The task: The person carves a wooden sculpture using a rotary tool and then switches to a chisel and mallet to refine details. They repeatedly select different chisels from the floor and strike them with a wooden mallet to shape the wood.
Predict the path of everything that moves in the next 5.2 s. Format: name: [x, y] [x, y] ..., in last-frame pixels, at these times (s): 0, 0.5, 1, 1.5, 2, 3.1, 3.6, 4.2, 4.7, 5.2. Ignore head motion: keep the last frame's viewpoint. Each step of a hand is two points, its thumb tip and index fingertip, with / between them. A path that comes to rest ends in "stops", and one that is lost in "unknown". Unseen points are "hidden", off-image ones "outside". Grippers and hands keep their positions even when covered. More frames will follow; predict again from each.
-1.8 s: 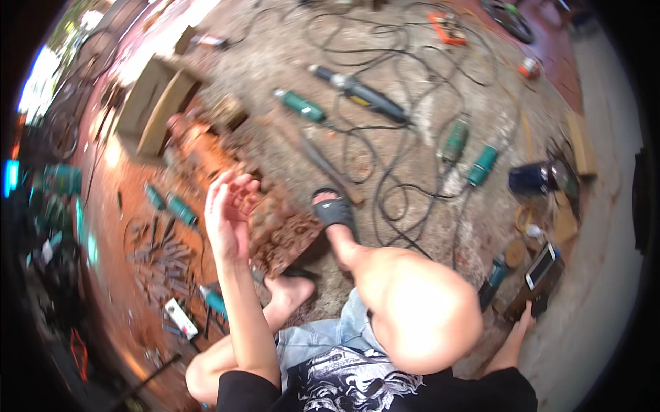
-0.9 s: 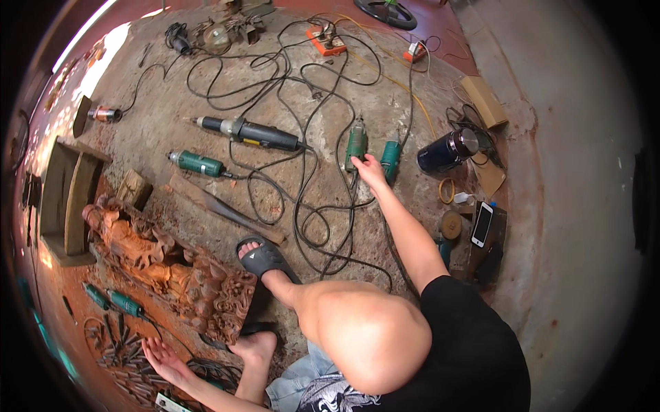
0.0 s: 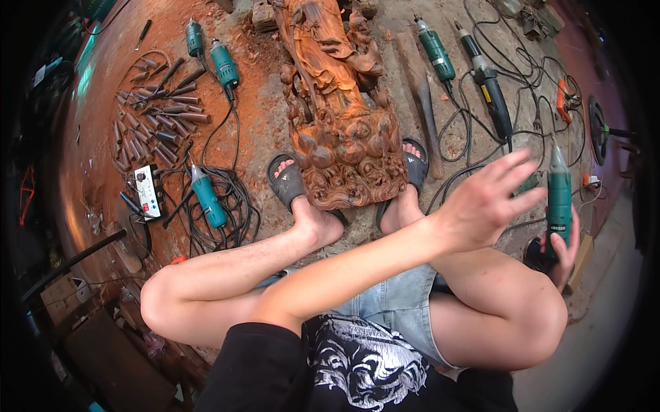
teal rotary tool: [559, 201] [447, 201] [386, 161] [379, 139] [382, 136] [405, 147] [398, 140] [392, 132] stops
left hand: [515, 206]/[536, 192] [446, 179]/[456, 164] [392, 150]/[401, 135] [385, 127]/[391, 109] [387, 127]/[393, 107] [409, 128]/[409, 119] [398, 119]/[399, 110] [394, 121]/[400, 103] [398, 118]/[400, 107] [400, 120]/[401, 111]
right hand: [555, 237]/[563, 206] [464, 305]/[481, 219] [363, 226]/[386, 186] [369, 199]/[371, 167] [371, 195]/[373, 160] [427, 207]/[407, 156] [409, 233]/[410, 157] [383, 199]/[389, 164] [385, 207]/[417, 147] [385, 205]/[400, 169]

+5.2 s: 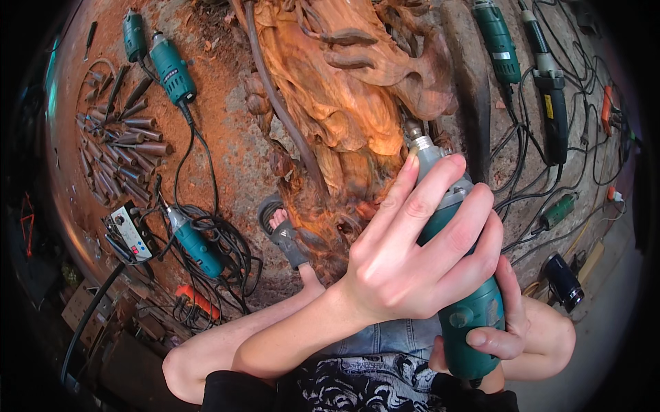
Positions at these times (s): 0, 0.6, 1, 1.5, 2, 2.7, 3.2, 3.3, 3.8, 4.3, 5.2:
teal rotary tool: [462, 268] [453, 264] [458, 262] [460, 259] [468, 255] [470, 261] [477, 298] [485, 304] [499, 339] hidden [552, 212]
left hand: [469, 227]/[476, 220] [463, 224]/[473, 214] [467, 220]/[472, 211] [469, 221]/[472, 207] [471, 215]/[477, 198] [474, 216]/[478, 205] [491, 276]/[510, 272] [491, 293]/[513, 291] [497, 318]/[519, 313] unknown
right hand: [424, 363]/[454, 338] [422, 350]/[450, 332] [419, 350]/[451, 328] [461, 348]/[499, 272] [502, 304]/[459, 266] [478, 331]/[485, 259] [440, 363]/[512, 326] [463, 362]/[526, 290] [506, 385]/[524, 344] unknown

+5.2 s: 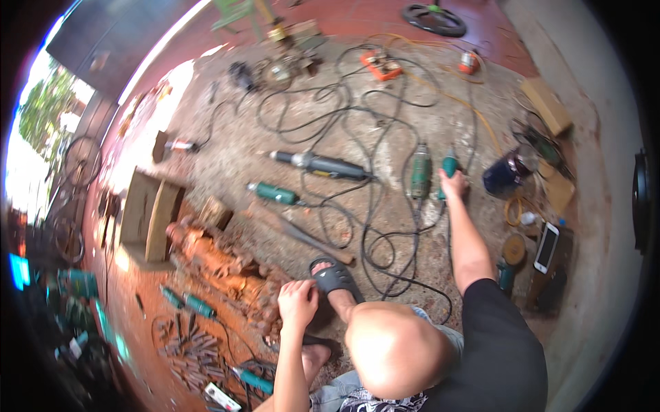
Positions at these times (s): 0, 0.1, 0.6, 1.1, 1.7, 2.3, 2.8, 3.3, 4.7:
flat wooden mallet club: [299, 233] [299, 233] [299, 233] [308, 229] [300, 231] [289, 261] [206, 288] [166, 319] [188, 301]
wood-handled chisel: hidden hidden hidden [220, 339] [156, 352] [203, 322] [212, 319] hidden hidden
left hand: [317, 287]/[315, 282] [320, 287]/[318, 282] [327, 281]/[325, 272] [224, 342]/[220, 338] [159, 348]/[157, 350] [209, 313]/[194, 317] [218, 307]/[206, 312] [219, 294]/[207, 291] [215, 303]/[202, 303]
right hand: [441, 169]/[457, 171] [444, 168]/[461, 167] [349, 242]/[342, 227] [377, 230]/[367, 220] [369, 272]/[364, 256] [360, 273]/[358, 245] [294, 282]/[269, 252] [193, 283]/[152, 289] [191, 290]/[159, 288]

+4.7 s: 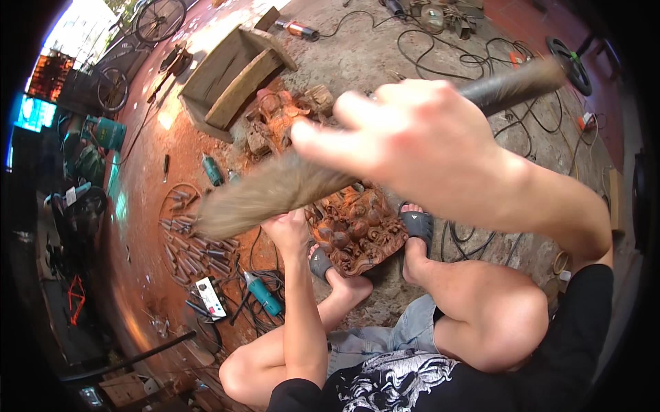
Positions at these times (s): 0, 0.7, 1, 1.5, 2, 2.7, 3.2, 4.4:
flat wooden mallet club: [356, 160] [340, 147] [353, 154] [388, 169] [380, 185] [370, 190] [385, 173] [431, 129]
wood-handled chisel: hidden [306, 190] [302, 202] [295, 224] hidden hidden hidden [307, 197]
left hand: [298, 187]/[280, 179] [323, 174]/[307, 168] [326, 174]/[316, 163] [315, 199]/[300, 196] [323, 206]/[303, 202] [326, 186]/[309, 178] stops
right hand: [367, 148]/[317, 120] [392, 133]/[339, 94] [410, 137]/[376, 108] [447, 164]/[417, 123] [448, 173]/[417, 137] [413, 149]/[399, 122] [423, 151]/[399, 123] [406, 143]/[405, 131]

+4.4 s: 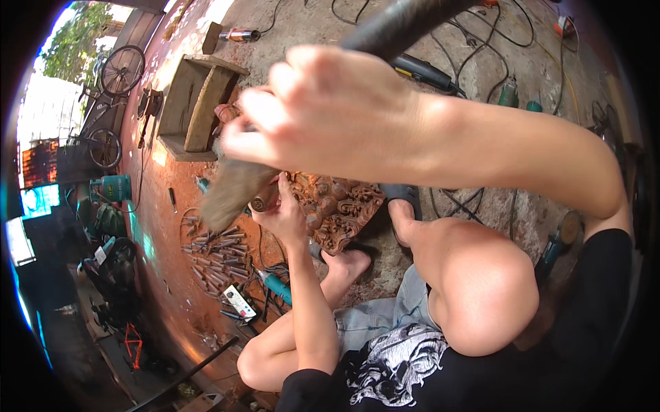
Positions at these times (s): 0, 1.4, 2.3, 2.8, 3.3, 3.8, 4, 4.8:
flat wooden mallet club: [299, 108] [514, 169] [418, 135] [503, 233] [500, 130] [419, 135] [390, 153] [484, 154]
wood-handled chisel: [266, 198] [359, 167] [338, 184] [336, 176] [337, 181] [323, 186] [321, 180] [350, 180]
left hand: [280, 182]/[266, 179] [402, 160]/[386, 167] [357, 164]/[347, 188] [359, 160]/[353, 184] [360, 162]/[353, 189] [340, 170]/[332, 190] [339, 161]/[334, 181] [394, 180]/[373, 186]
right hand: [275, 136]/[266, 126] [479, 234]/[493, 200] [434, 223]/[443, 205] [430, 229]/[434, 211] [454, 226]/[466, 193] [433, 217]/[432, 201] [428, 217]/[428, 198] [431, 243]/[443, 224]

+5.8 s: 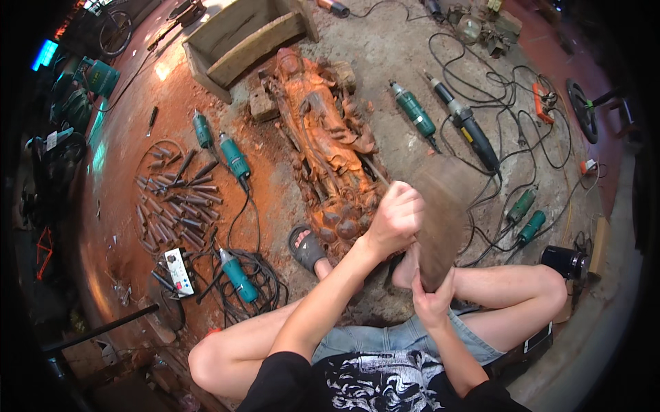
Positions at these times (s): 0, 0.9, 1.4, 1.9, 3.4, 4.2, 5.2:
flat wooden mallet club: [440, 227] [489, 239] [496, 316] [586, 197] [444, 216] stops
wood-handled chisel: [392, 194] [402, 205] [406, 201] [421, 228] [313, 203] [280, 220] [214, 240]
carved wooden statue: [328, 154] [328, 154] [328, 154] [328, 154] [334, 169] [321, 173] [354, 151]
left hand: [437, 211]/[420, 224] [433, 218]/[419, 224] [432, 215]/[424, 216] [448, 240]/[435, 249] [339, 218]/[317, 207] [305, 229]/[298, 215] [211, 242]/[214, 238]
right hand: [420, 281]/[432, 269] [434, 293]/[451, 277] [416, 292]/[428, 283] [533, 252]/[545, 226] [408, 243]/[415, 235] [400, 254]/[408, 249] [407, 259]/[404, 248]

